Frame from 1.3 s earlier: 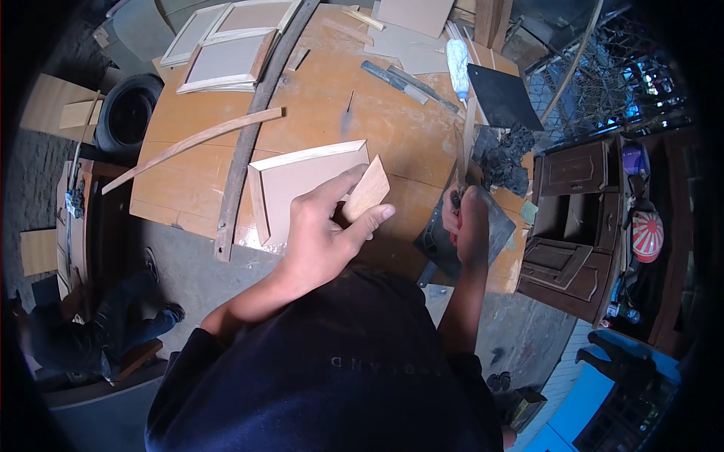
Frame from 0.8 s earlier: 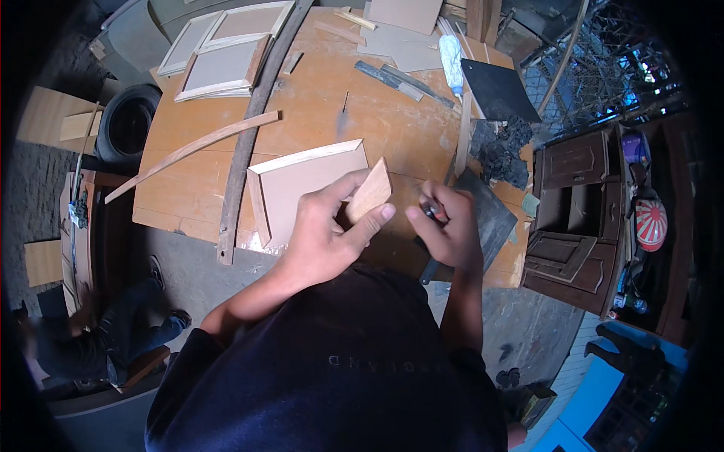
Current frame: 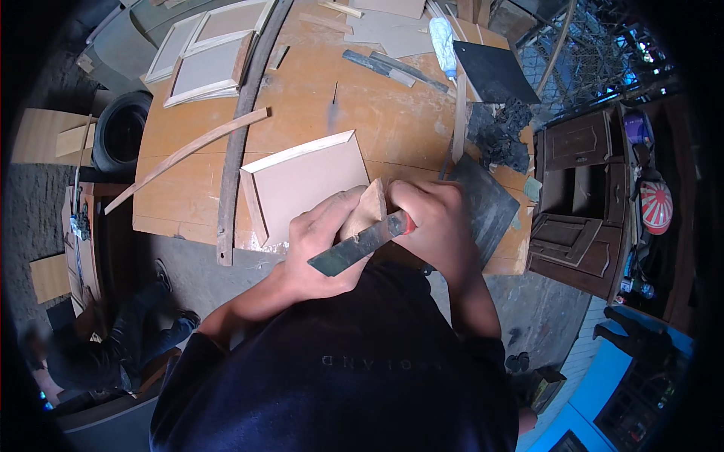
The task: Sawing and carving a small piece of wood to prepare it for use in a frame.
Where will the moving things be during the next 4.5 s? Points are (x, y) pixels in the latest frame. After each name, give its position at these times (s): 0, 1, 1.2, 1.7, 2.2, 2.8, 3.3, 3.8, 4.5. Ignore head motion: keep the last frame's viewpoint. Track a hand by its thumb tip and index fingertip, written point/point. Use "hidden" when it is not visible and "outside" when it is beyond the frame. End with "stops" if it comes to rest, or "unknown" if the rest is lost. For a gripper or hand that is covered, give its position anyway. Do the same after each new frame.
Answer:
short mitered wood strip: (365, 211) (335, 205) (299, 210) (340, 182) (369, 169) (363, 166) stops
red-handled carving knife: (368, 240) (496, 193) (496, 213) stops
left hand: (373, 233)/(370, 190) (346, 211)/(342, 215) (284, 163)/(303, 200) (318, 134)/(335, 153) (328, 145)/(322, 132) (334, 155)/(332, 140) unknown
right hand: (376, 218)/(408, 211) (487, 196)/(492, 205) (489, 217)/(498, 219) (347, 203)/(357, 182) (365, 188)/(379, 180) stops

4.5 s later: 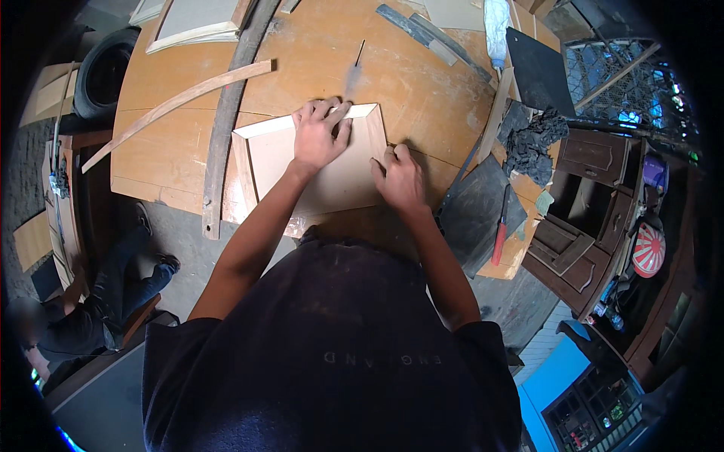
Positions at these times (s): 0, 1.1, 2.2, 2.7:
short mitered wood strip: (377, 138) (480, 219) (340, 168) (372, 169)
left hand: (347, 123)/(349, 106) (373, 128)/(374, 104) (347, 134)/(364, 139) (368, 170)/(373, 179)
right hand: (373, 163)/(388, 155) (464, 219)/(464, 219) (434, 230)/(435, 238) (469, 79)/(474, 69)

